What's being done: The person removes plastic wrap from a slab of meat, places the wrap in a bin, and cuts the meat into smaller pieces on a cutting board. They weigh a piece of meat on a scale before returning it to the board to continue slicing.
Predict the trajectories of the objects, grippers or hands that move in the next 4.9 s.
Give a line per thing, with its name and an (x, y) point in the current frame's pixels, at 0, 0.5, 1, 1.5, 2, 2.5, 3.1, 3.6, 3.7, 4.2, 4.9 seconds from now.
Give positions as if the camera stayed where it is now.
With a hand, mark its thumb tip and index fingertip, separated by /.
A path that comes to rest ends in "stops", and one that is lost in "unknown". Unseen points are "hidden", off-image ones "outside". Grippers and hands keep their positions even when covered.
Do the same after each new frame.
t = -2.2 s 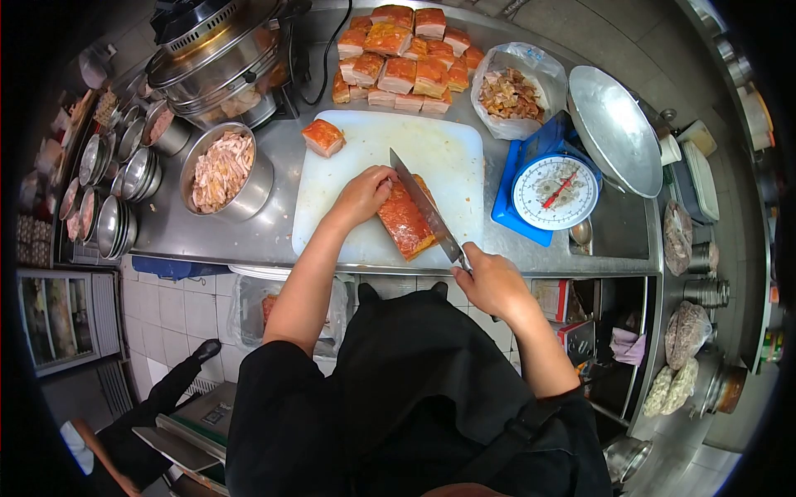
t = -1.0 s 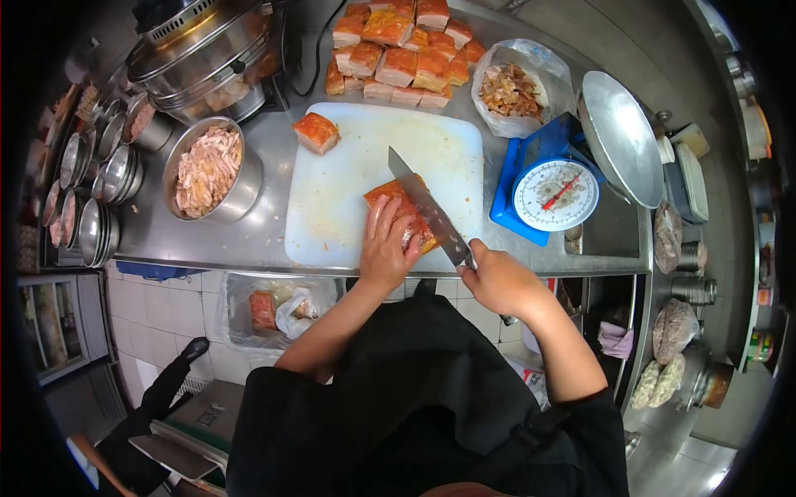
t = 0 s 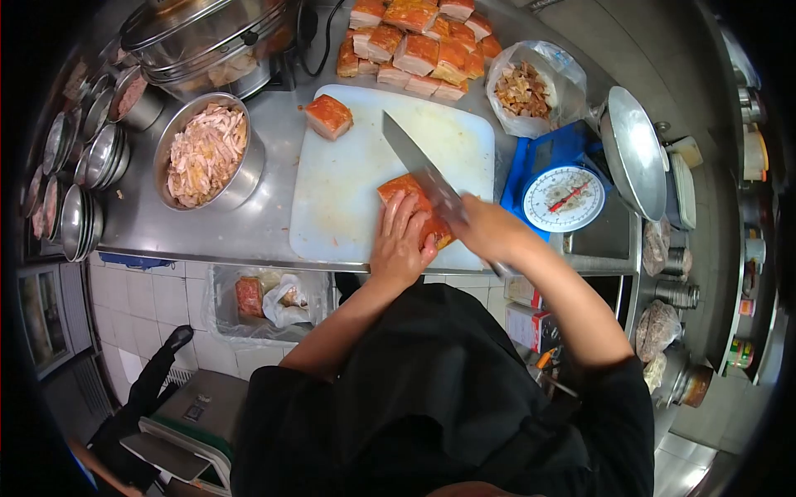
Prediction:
large kitchen knife: (427, 175) (446, 203) (439, 201) (445, 217) (437, 203) (474, 227) (479, 234) (477, 230) (475, 228) stops
large slab of roast pork belly: (414, 210) (414, 211) (417, 210) (418, 209) (421, 207) (416, 207) (405, 224) (397, 215) (391, 215) stops
left hand: (428, 234)/(425, 212) (431, 232)/(427, 212) (431, 231)/(429, 210) (429, 231)/(427, 212) (432, 226)/(430, 206) (431, 231)/(429, 207) (385, 237)/(394, 188) (401, 189)/(379, 173) (377, 151)/(392, 158) (372, 153)/(399, 166) (377, 156)/(394, 167)
right hand: (456, 225)/(464, 216) (481, 253)/(486, 246) (470, 256)/(477, 244) (464, 267)/(469, 254) (458, 257)/(464, 248) (502, 275)/(507, 265) (510, 289)/(509, 272) (508, 289)/(508, 272) (507, 290)/(506, 272) stops

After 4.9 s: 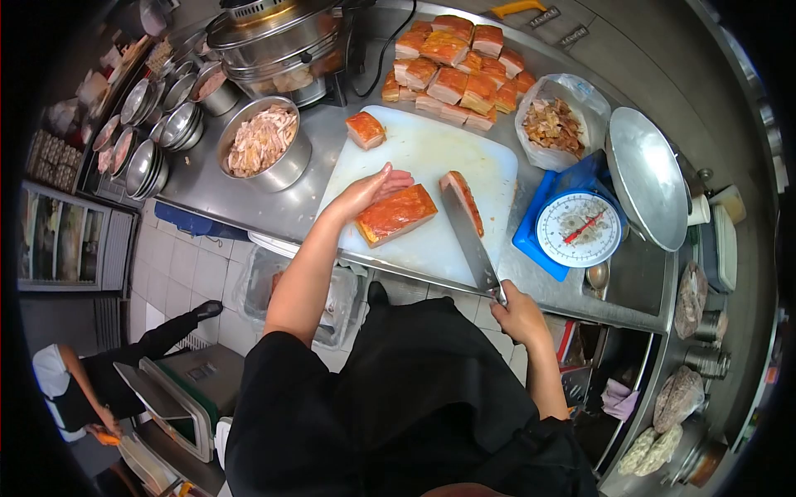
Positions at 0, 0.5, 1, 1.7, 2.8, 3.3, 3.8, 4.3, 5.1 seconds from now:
large kitchen knife: (471, 244) (425, 229) (407, 232) (405, 232) (387, 215) (393, 223) (388, 216) (394, 221) (398, 203)
large slab of roast pork belly: (397, 214) (396, 214) (394, 213) (399, 206) (399, 204) (401, 202) (399, 204) (400, 204) (416, 207)
left hand: (389, 160)/(410, 175) (378, 208)/(377, 204) (377, 210)/(376, 203) (379, 217)/(374, 210) (381, 218)/(377, 208) (381, 218)/(377, 209) (379, 218)/(375, 208) (379, 215)/(375, 206) (365, 200)/(346, 181)
right hand: (493, 305)/(499, 292) (459, 298)/(469, 280) (442, 300)/(453, 285) (440, 296)/(453, 284) (419, 264)/(432, 249) (428, 276)/(442, 261) (421, 264)/(429, 250) (421, 271)/(428, 258) (429, 268)/(432, 250)

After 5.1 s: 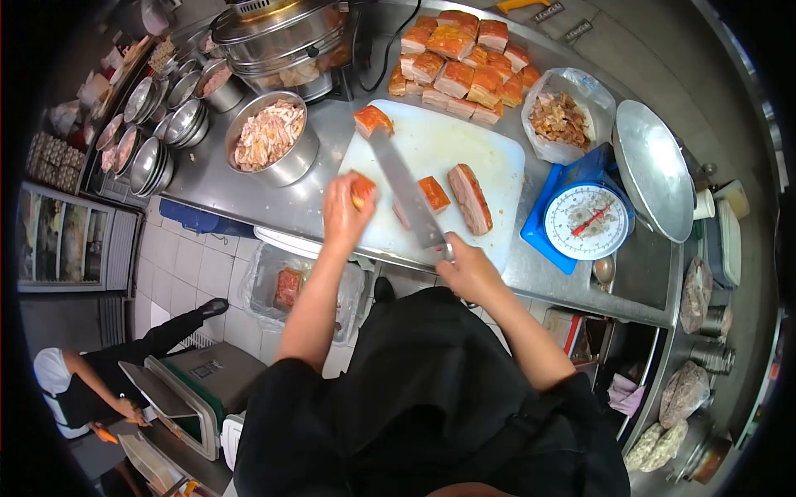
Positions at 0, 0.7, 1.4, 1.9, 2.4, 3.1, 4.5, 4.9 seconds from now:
large kitchen knife: (408, 195) (514, 218) (519, 229) (516, 230) (516, 243) (513, 217) stops
large slab of roast pork belly: (427, 199) (440, 191) (660, 171) (665, 177) (656, 172) (511, 76) (488, 87) (488, 87)
small chunk of roast pork belly: (373, 122) (373, 122) (373, 122) (373, 122) (373, 122) (373, 122) (373, 122) (382, 140)
small chunk of roast pork belly: (361, 190) (356, 171) stops
left hand: (374, 193)/(355, 174) (430, 177)/(442, 175) (659, 167)/(660, 141) (666, 170)/(663, 139) (659, 174)/(655, 144) (518, 71)/(503, 54) (352, 130)/(356, 110) (389, 135)/(384, 124)
right hand: (440, 260)/(442, 242) (516, 272)/(522, 263) stops

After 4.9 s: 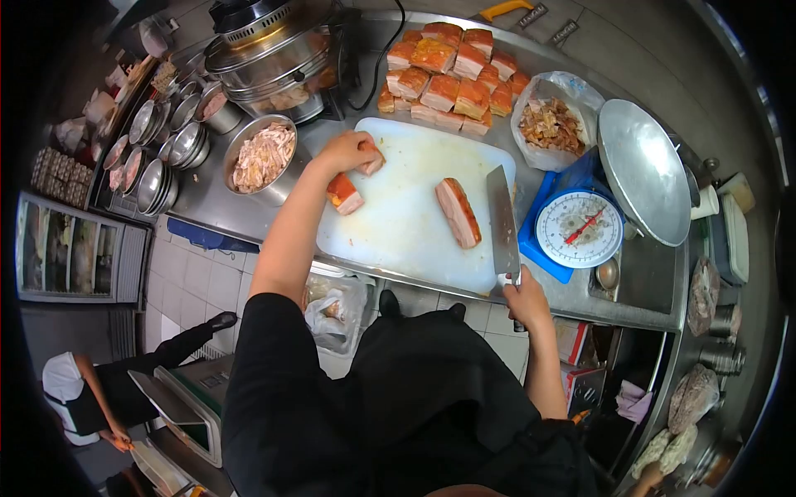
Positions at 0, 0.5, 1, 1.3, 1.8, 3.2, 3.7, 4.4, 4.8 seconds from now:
large kitchen knife: (502, 226) (504, 225) (503, 227) (501, 227) (501, 226) (503, 224) (503, 223) (398, 232) (386, 237)
small chunk of roast pork belly: (369, 158) (361, 175) (368, 172) (403, 203) (408, 198) stops
small chunk of roast pork belly: (345, 194) (345, 194) (348, 189) (380, 201) (378, 206) (370, 225) stops
left hand: (376, 153)/(371, 142) (337, 160)/(331, 143) (378, 177)/(362, 152) (408, 213)/(408, 179) (380, 210)/(382, 184) (369, 240)/(361, 234) (369, 237)/(363, 225) (367, 225)/(364, 215) (368, 224)/(364, 213)
right hand: (508, 284)/(510, 274) (508, 283)/(510, 274) (508, 283)/(510, 274) (507, 284)/(509, 275) (508, 283)/(509, 274) (508, 285)/(510, 275) (508, 284)/(510, 275) (439, 300)/(445, 283) (422, 298)/(428, 280)

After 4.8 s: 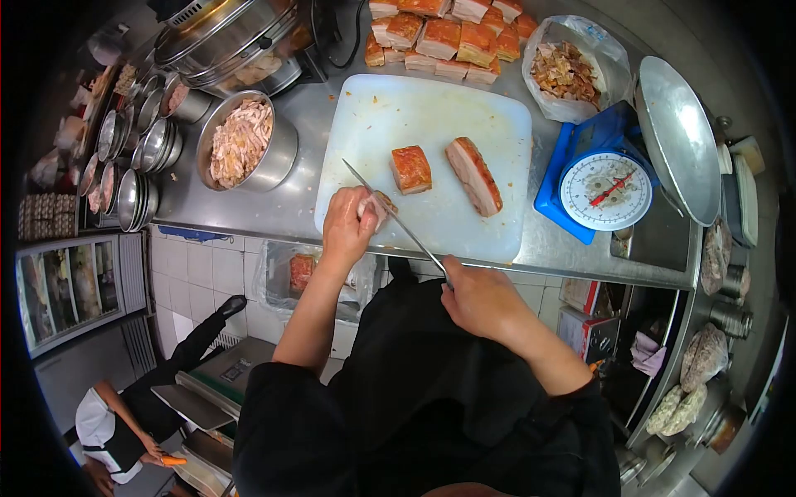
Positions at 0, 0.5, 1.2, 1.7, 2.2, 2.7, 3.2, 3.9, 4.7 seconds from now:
large kitchen knife: (398, 221) (376, 200) (378, 199) (454, 210) (507, 204) (488, 245) (479, 197) stops
small chunk of roast pork belly: (410, 169) (410, 169) (410, 169) (410, 169) (410, 169) (411, 145) (392, 174) (398, 172) (348, 186)
small brown pork trimming: hidden hidden (388, 198) (447, 185) (439, 175) stops
left hand: (372, 204)/(367, 191) (371, 204)/(364, 191) (371, 201)/(364, 191) (381, 215)/(368, 180) (375, 146)/(356, 136) (421, 149)/(402, 127) (395, 156)/(389, 156) (407, 175)/(390, 154) (356, 161)/(334, 172)
right hand: (447, 289)/(452, 267) (424, 259)/(426, 241) (419, 246)/(419, 231) (494, 261)/(498, 246) (531, 285)/(535, 266) (533, 302)/(535, 283) (506, 259)/(510, 244) stops

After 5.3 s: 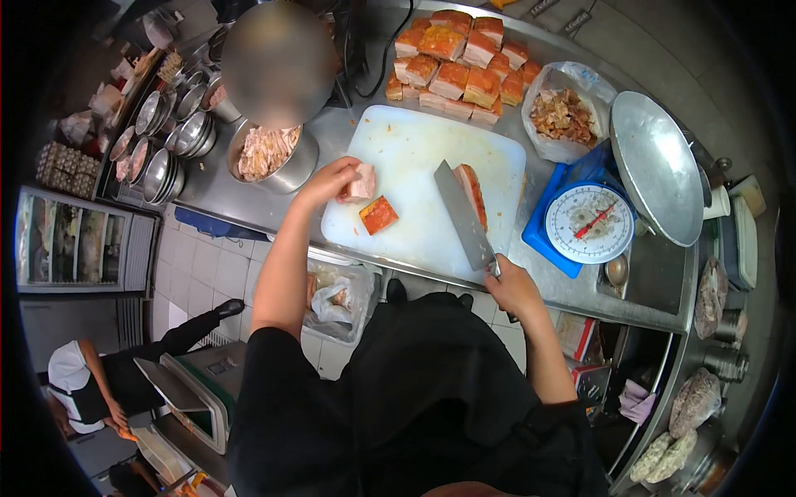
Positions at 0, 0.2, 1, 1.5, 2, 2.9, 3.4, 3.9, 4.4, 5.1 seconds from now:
large kitchen knife: (465, 217) (465, 219) (467, 220) (468, 222) (467, 225) (450, 240) (449, 236) (438, 226) (454, 213) (463, 220)
small chunk of roast pork belly: (359, 183) (357, 179) (421, 207) (431, 212) (433, 231) (424, 225) (424, 226) (424, 226) (423, 226) (363, 190)
left hand: (360, 176)/(359, 166) (338, 169)/(361, 155) (419, 220)/(428, 192) (434, 217)/(436, 204) (433, 222)/(431, 212) (429, 228)/(425, 213) (427, 226)/(425, 214) (428, 225)/(428, 216) (430, 226)/(427, 214) (373, 191)/(354, 168)
right hand: (487, 276)/(492, 266) (488, 277)/(493, 263) (489, 279)/(494, 269) (487, 278)/(494, 270) (488, 280)/(493, 273) (474, 310)/(483, 303) (471, 302)/(478, 293) (458, 289)/(463, 281) (477, 263)/(480, 251) (484, 274)/(490, 263)

